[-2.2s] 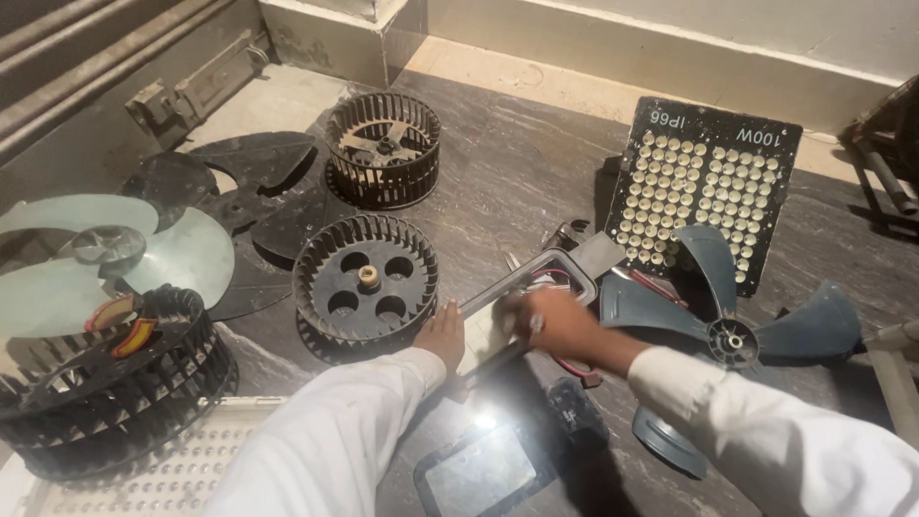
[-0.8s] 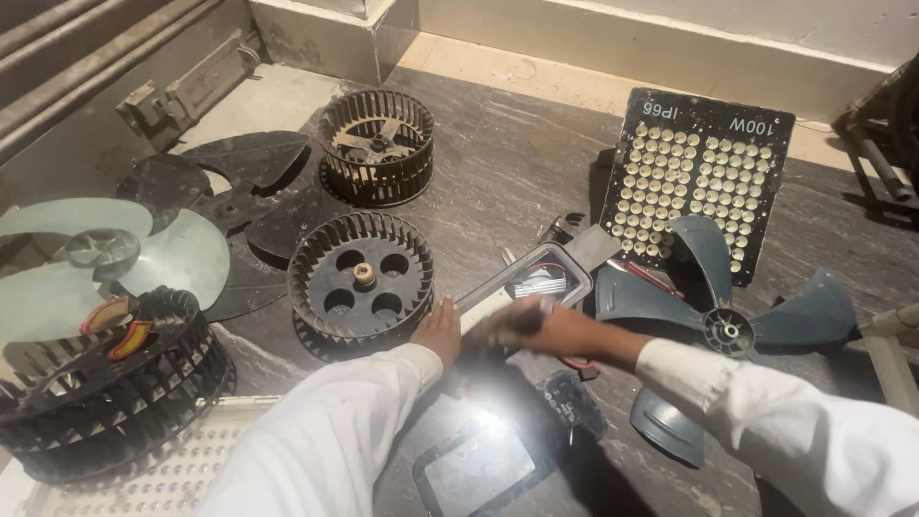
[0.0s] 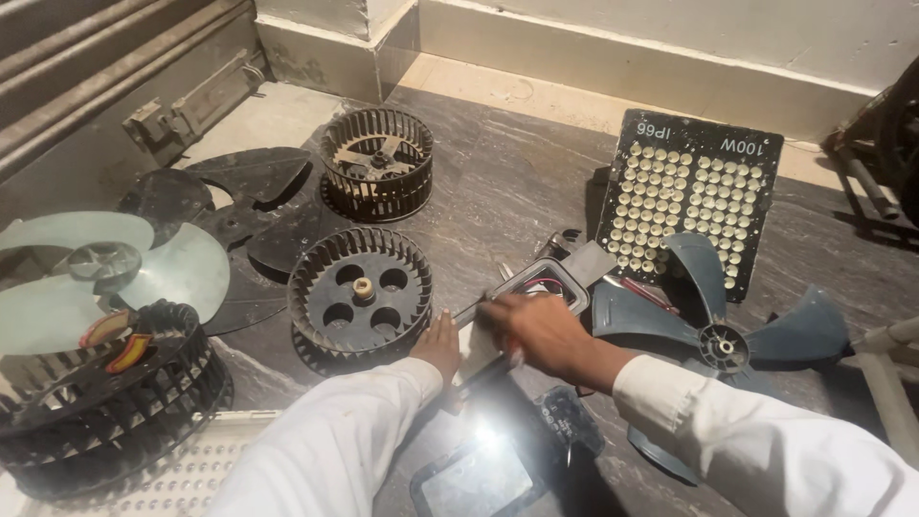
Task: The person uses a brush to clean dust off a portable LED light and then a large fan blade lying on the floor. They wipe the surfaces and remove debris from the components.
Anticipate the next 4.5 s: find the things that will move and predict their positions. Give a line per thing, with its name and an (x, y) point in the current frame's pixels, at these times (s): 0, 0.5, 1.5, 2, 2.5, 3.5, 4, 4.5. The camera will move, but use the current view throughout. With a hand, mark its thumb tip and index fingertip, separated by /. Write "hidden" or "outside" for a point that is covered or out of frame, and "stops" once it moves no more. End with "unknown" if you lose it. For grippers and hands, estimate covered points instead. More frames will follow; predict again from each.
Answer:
paintbrush with red handle: (503, 330) (472, 384) (531, 376) (489, 420) (502, 430) (503, 429) (508, 413) (623, 340)
grey LED light housing: (523, 302) (517, 314) (515, 317) stops
left hand: (455, 402)/(454, 317) (459, 357)/(460, 308) (452, 409)/(448, 317) (453, 406)/(453, 316) (450, 404)/(450, 316) (455, 401)/(456, 317) (458, 379)/(460, 312) (452, 365)/(495, 336)
right hand: (501, 351)/(489, 310) (478, 394)/(463, 391) (502, 366)/(499, 375) (495, 458)/(467, 438) (515, 472)/(500, 448) (509, 472)/(475, 443) (517, 445)/(506, 425) (604, 380)/(605, 368)

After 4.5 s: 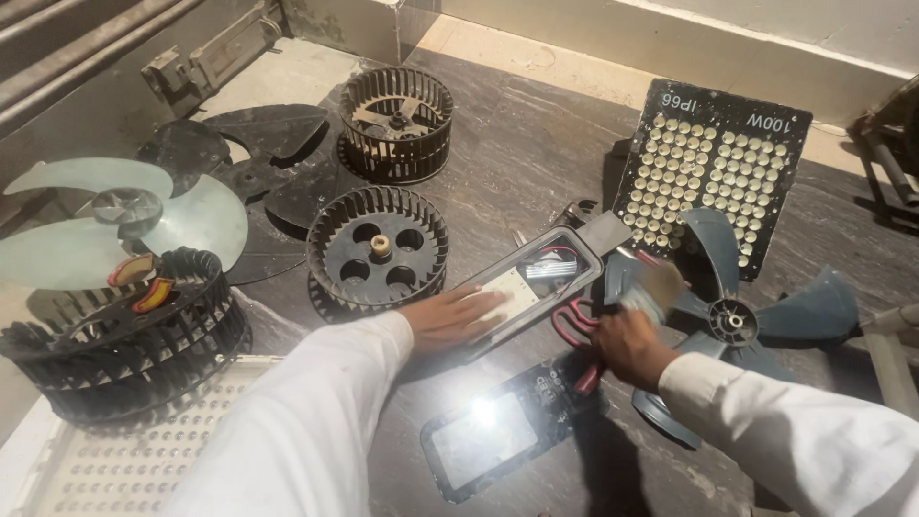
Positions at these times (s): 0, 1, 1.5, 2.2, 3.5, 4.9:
paintbrush with red handle: (632, 313) (601, 364) stops
grey LED light housing: (531, 284) (516, 276) (510, 204) (540, 187) stops
black blower wheel with brass hub: (378, 253) (399, 231) (430, 168) (452, 120) stops
black metal four-blade fan: (251, 178) (251, 178) (251, 178) (255, 178) (345, 238) (506, 299)
left hand: (461, 331)/(505, 304) (448, 286)/(438, 242) (468, 232)/(470, 167) (368, 253)/(324, 223) (403, 315)/(403, 322) (392, 336)/(396, 358)
right hand: (608, 353)/(610, 342) (556, 314)/(538, 283) (545, 264)/(525, 236) (510, 286)/(476, 263) (478, 297)/(476, 272) (633, 305)/(633, 305)

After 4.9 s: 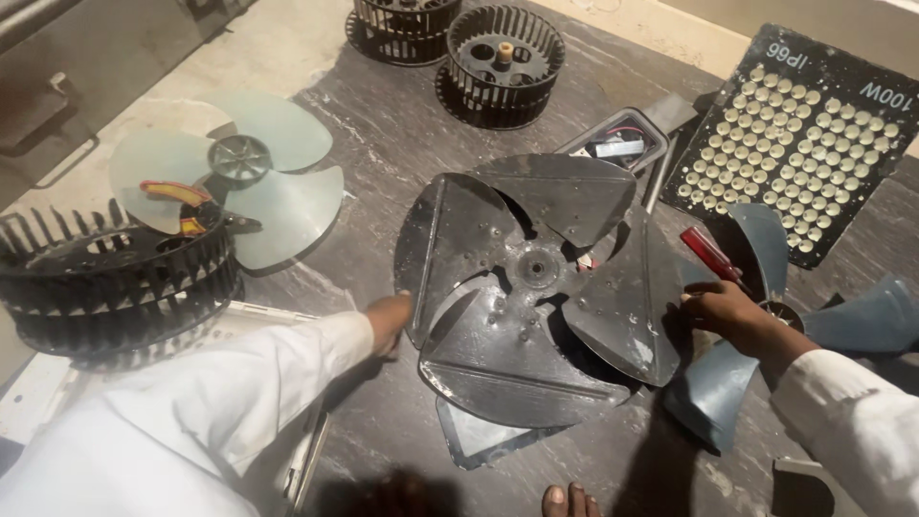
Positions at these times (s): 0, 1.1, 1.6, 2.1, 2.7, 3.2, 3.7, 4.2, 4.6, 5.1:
grey LED light housing: (617, 149) (617, 149) (617, 149) (617, 149) (607, 153) (590, 243) (574, 258) (591, 229) (576, 233) (593, 235)
black-framed glass light cover: (495, 434) (524, 400) (546, 383) (592, 363) (701, 253) (693, 271) (593, 299) (577, 288) stops
black metal four-blade fan: (536, 269) (426, 212) stops
left hand: (410, 291)/(412, 313) (316, 219)/(304, 232) (319, 237)/(308, 249) (470, 220)/(465, 220) (526, 212)/(516, 209) (502, 318)/(488, 301) (467, 321)/(455, 299) (519, 333)/(502, 264) (507, 353)/(511, 291) (512, 365)/(501, 285)
right hand: (668, 289)/(666, 288) (541, 452)/(506, 389) (553, 424)/(543, 345) (614, 395)/(603, 370) (703, 306)/(689, 264) (668, 315)/(616, 274) (604, 324)/(549, 319) (593, 309)/(530, 311) (611, 307)/(616, 238) (633, 312)/(655, 296)

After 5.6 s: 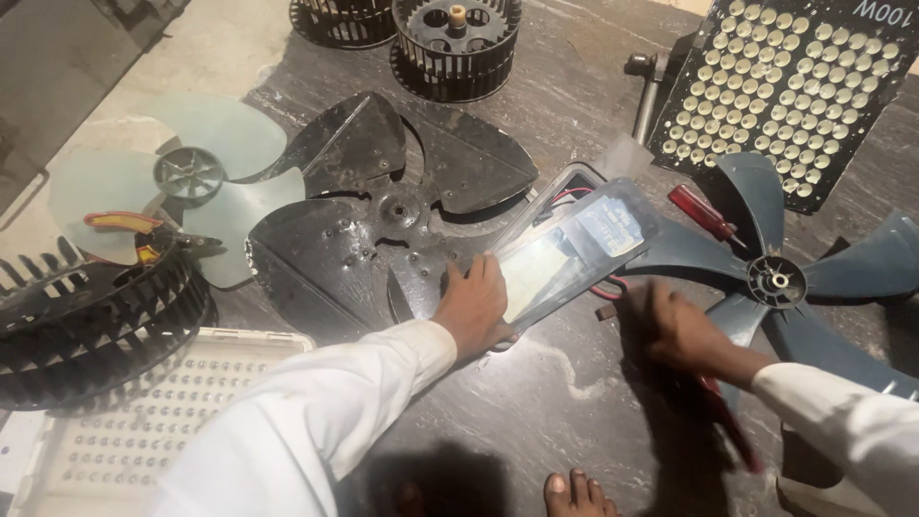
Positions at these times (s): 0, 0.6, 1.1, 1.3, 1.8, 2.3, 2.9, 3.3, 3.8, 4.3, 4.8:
paintbrush with red handle: (695, 373) (641, 288) (625, 280) (575, 279) (612, 286) (643, 266) (664, 318) stops
black-framed glass light cover: (567, 257) (573, 255) (568, 258) (570, 251) (575, 250) (571, 250) (566, 248) (578, 217) (556, 238) (555, 253) (545, 261)
left hand: (515, 337)/(487, 275) (518, 336)/(496, 277) (515, 341)/(495, 283) (515, 343)/(495, 277) (517, 337)/(478, 247) (517, 340)/(492, 255) (516, 316)/(511, 301) (519, 265)/(525, 248) (521, 261)/(517, 264) (513, 273)/(500, 256) (497, 267)/(483, 243)
right hand: (645, 346)/(650, 271) (617, 282)/(571, 269) (588, 267)/(550, 224) (557, 289)/(521, 271) (538, 314)/(497, 297) (564, 282)/(526, 261) (644, 214)/(640, 236) (686, 154)/(673, 172) (606, 174)/(608, 184) (608, 193)/(631, 199) (602, 205)/(624, 193)

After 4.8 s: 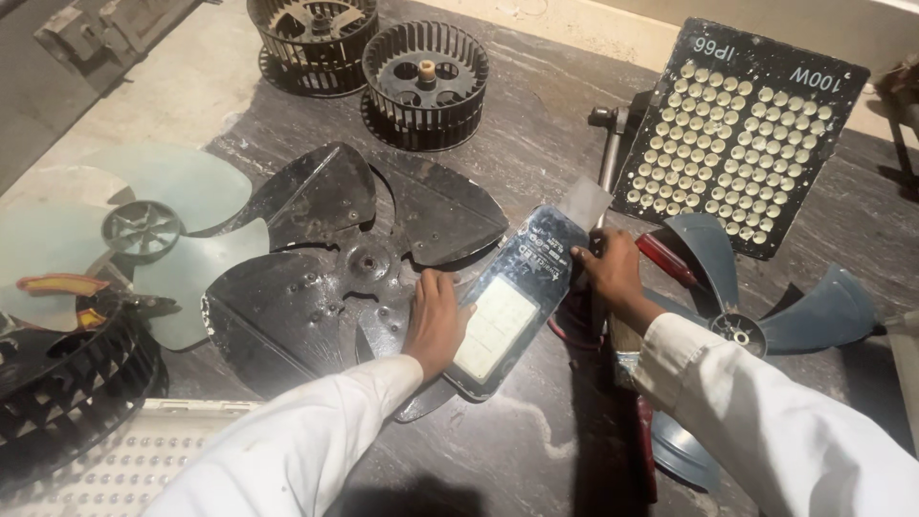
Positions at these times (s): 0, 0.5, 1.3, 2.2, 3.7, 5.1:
grey LED light housing: (520, 299) (517, 293) (568, 233) (573, 216) (569, 208) (569, 208)
black-framed glass light cover: (518, 302) (516, 300) (565, 247) (569, 214) stops
blue oil can with long spout: hidden hidden hidden outside outside (697, 480)
left hand: (471, 311)/(456, 286) (476, 303)/(467, 297) (527, 253)/(519, 265) (523, 252)/(540, 238) (798, 459)/(785, 462) (638, 320)/(632, 325)
right hand: (572, 247)/(593, 234) (569, 237)/(588, 245) (583, 219)/(590, 209) (559, 262)/(581, 225) (745, 416)/(751, 425) (643, 305)/(639, 337)

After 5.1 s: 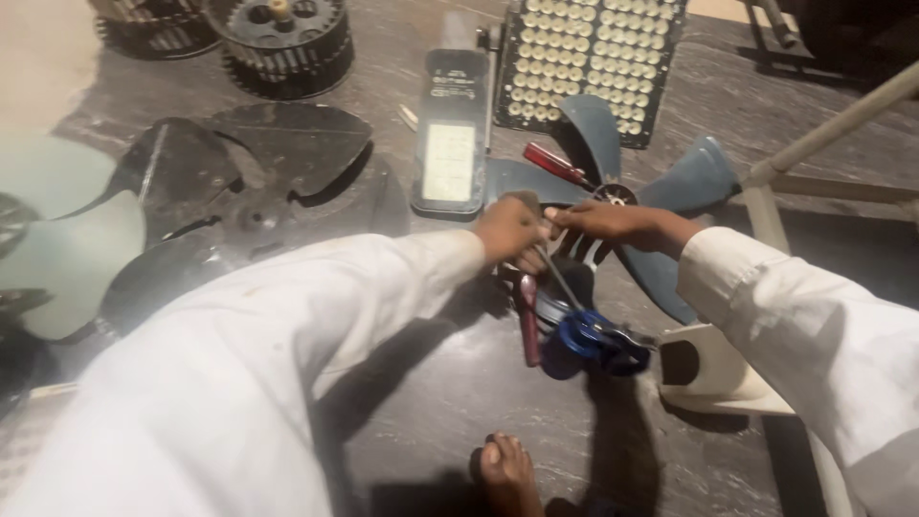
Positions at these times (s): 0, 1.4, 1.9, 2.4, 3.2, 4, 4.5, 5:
blue oil can with long spout: (592, 345) (428, 267) (426, 264) (407, 267) (446, 265) (466, 269) stops
left hand: (546, 230)/(544, 237) (335, 177)/(346, 196) (321, 211)/(322, 207) (314, 284)/(302, 229) (320, 280)/(314, 273) (309, 273)/(309, 269) (309, 273)/(310, 269) (315, 265)/(316, 264)
right hand: (543, 212)/(551, 246) (471, 249)/(472, 253) (473, 231)/(478, 239) (446, 225)/(465, 269) (461, 218)/(485, 245) (492, 222)/(495, 242) (491, 223)/(492, 240) (488, 224)/(496, 234)

